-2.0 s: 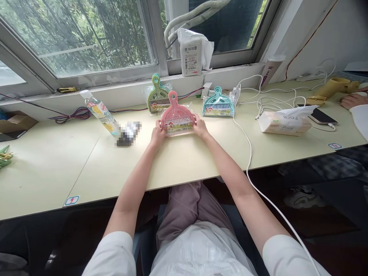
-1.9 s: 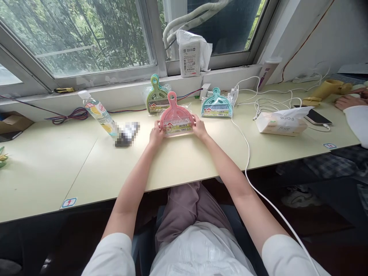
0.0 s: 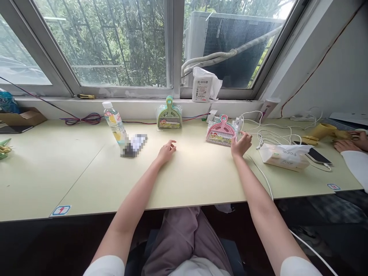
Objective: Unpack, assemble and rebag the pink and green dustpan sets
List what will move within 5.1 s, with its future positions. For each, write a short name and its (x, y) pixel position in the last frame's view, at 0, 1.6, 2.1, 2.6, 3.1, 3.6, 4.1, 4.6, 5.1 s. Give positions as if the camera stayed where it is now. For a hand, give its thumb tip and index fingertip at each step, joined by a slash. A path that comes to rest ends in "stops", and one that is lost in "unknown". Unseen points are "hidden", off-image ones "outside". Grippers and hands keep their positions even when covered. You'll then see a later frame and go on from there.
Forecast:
green dustpan: (170, 117) (173, 118) (187, 128) (177, 136) (176, 136) (177, 134) (181, 132) (189, 134) (191, 134)
green brush with grey bristles: (170, 118) (173, 119) (186, 129) (177, 137) (177, 136) (178, 134) (181, 133) (190, 134) (191, 135)
colorful label card: (170, 124) (172, 126) (185, 136) (177, 145) (179, 144) (180, 141) (184, 142) (194, 144) (195, 144)
clear plastic bag: (170, 117) (173, 118) (186, 129) (176, 137) (177, 138) (177, 136) (181, 134) (189, 134) (191, 134)
left hand: (175, 147)/(177, 144) (164, 128)/(160, 124) (175, 133)/(174, 132) (167, 143)/(165, 142) (168, 141)/(166, 140) (171, 141)/(168, 140) (175, 142)/(171, 140) (182, 147)/(182, 139) (181, 144)/(182, 141)
right hand: (235, 137)/(240, 132) (184, 150)/(185, 151) (185, 147)/(182, 146) (182, 150)/(178, 146) (191, 144)/(188, 146) (189, 144)/(187, 140) (193, 142)/(193, 140) (196, 144)/(201, 137) (198, 141)/(200, 136)

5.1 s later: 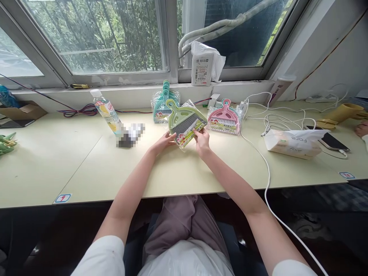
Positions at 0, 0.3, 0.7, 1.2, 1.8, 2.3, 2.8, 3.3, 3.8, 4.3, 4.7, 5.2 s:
green dustpan: (186, 122) (183, 128) (179, 131) (177, 138) (188, 126) (185, 128) (184, 141) (182, 147) (184, 147) (178, 149) (165, 149) (166, 149)
green brush with grey bristles: (186, 123) (183, 129) (180, 132) (178, 138) (190, 127) (186, 129) (183, 142) (182, 146) (184, 147) (203, 135) (190, 151) (194, 145)
colorful label card: (191, 133) (190, 135) (186, 136) (185, 139) (197, 130) (194, 131) (211, 134) (220, 145) stops
clear plastic bag: (186, 122) (182, 126) (173, 126) (166, 134) (133, 126) (128, 137) stops
left hand: (176, 133)/(179, 130) (165, 126)/(167, 129) (158, 128)/(160, 130) (163, 126)/(163, 128) (123, 128)/(115, 118) (177, 130)/(179, 130) (173, 132)/(175, 136) (178, 133)/(181, 139) (179, 133)/(182, 139) (171, 136)/(171, 141) (164, 136)/(164, 137) (163, 137)/(163, 139)
right hand: (194, 129)/(197, 124) (192, 130)/(195, 127) (188, 131)/(191, 128) (186, 133)/(187, 128) (200, 126)/(203, 122) (197, 127)/(198, 123) (212, 136)/(211, 132) (185, 134)/(188, 136) (189, 132)/(189, 139) (203, 123)/(202, 132) (191, 137)/(192, 141) (197, 132)/(197, 137)

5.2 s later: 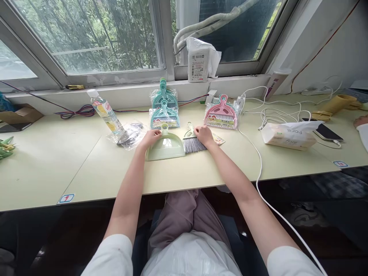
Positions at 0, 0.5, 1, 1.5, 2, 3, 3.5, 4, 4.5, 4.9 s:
green dustpan: (165, 146) (169, 146) (169, 146) (169, 146) (169, 146) (179, 148) (189, 148) (190, 148) stops
green brush with grey bristles: (193, 141) (199, 140) (199, 140) (199, 140) (195, 141) (188, 145) (191, 149) (193, 149) stops
left hand: (162, 135)/(162, 137) (160, 128)/(162, 134) (145, 121)/(150, 126) (146, 122)/(151, 127) (164, 132)/(162, 133) (172, 134)/(167, 142) (173, 138)/(174, 127) (175, 138)/(177, 134) (175, 139)/(179, 139) (175, 139)/(179, 139)
right hand: (195, 129)/(196, 134) (202, 122)/(200, 129) (237, 113)/(225, 117) (235, 110)/(222, 116) (194, 132)/(199, 132) (183, 135)/(186, 134) (184, 139)/(187, 137) stops

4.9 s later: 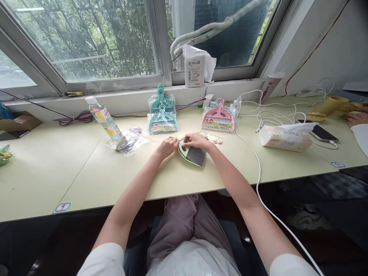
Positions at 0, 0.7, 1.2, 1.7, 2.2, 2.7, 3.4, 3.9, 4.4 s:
green dustpan: (191, 152) (192, 152) (191, 152) (190, 152) (190, 151) (190, 151) (189, 152) (188, 149) (184, 143)
green brush with grey bristles: (194, 153) (193, 153) (193, 154) (192, 153) (193, 153) (192, 153) (192, 153) (189, 151) (184, 144)
left hand: (174, 144)/(177, 144) (174, 144)/(178, 144) (174, 145)/(178, 144) (173, 144)/(178, 143) (173, 144)/(178, 143) (173, 142)/(176, 142) (173, 142)/(176, 142) (172, 138)/(174, 134) (181, 142)/(182, 137)
right hand: (182, 146)/(185, 144) (183, 146)/(185, 144) (183, 146)/(185, 144) (183, 146)/(185, 144) (183, 146)/(185, 144) (183, 146)/(185, 144) (182, 146)/(185, 144) (181, 142)/(184, 141) (188, 129)/(190, 132)

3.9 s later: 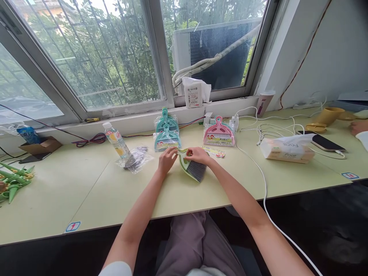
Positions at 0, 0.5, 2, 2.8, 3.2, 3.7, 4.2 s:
green dustpan: (192, 165) (188, 158) (173, 148) (178, 145) stops
green brush with grey bristles: (194, 166) (189, 160) (175, 150) (179, 145) stops
colorful label card: (216, 153) (216, 153) (195, 160) (183, 148) (186, 151) stops
left hand: (176, 154)/(178, 150) (185, 158)/(186, 153) (172, 150)/(169, 146) (177, 153)/(170, 141) (179, 154)/(175, 145) (177, 152)/(173, 144) (178, 152)/(173, 144)
right hand: (185, 158)/(188, 156) (192, 146)/(193, 148) (201, 149)/(201, 150) (193, 144)/(196, 142) (188, 149)/(189, 144) (188, 149)/(187, 146) (186, 151)/(186, 149)

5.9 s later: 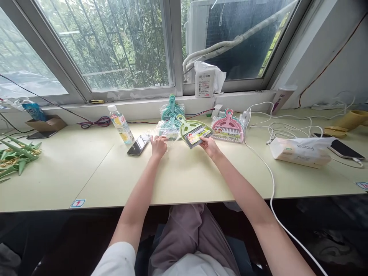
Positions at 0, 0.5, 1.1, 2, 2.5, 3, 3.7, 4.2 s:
green dustpan: (194, 132) (191, 142) (185, 146) (187, 134) (188, 132) (188, 132) (191, 128) (190, 129)
green brush with grey bristles: (194, 132) (191, 142) (185, 146) (187, 134) (188, 132) (188, 132) (191, 129) (190, 130)
colorful label card: (198, 135) (196, 142) (190, 146) (192, 138) (193, 136) (193, 137) (197, 135) (197, 136)
clear plastic bag: (163, 132) (162, 132) (169, 129) (175, 120) (181, 121) (181, 126) (189, 124) (189, 127)
left hand: (164, 143)/(170, 140) (161, 144)/(167, 136) (167, 141)/(173, 132) unknown
right hand: (200, 138)/(202, 132) (199, 144)/(198, 138) (192, 146)/(190, 142) (192, 140)/(193, 137) (192, 138)/(194, 136) (195, 137)/(197, 131) stops

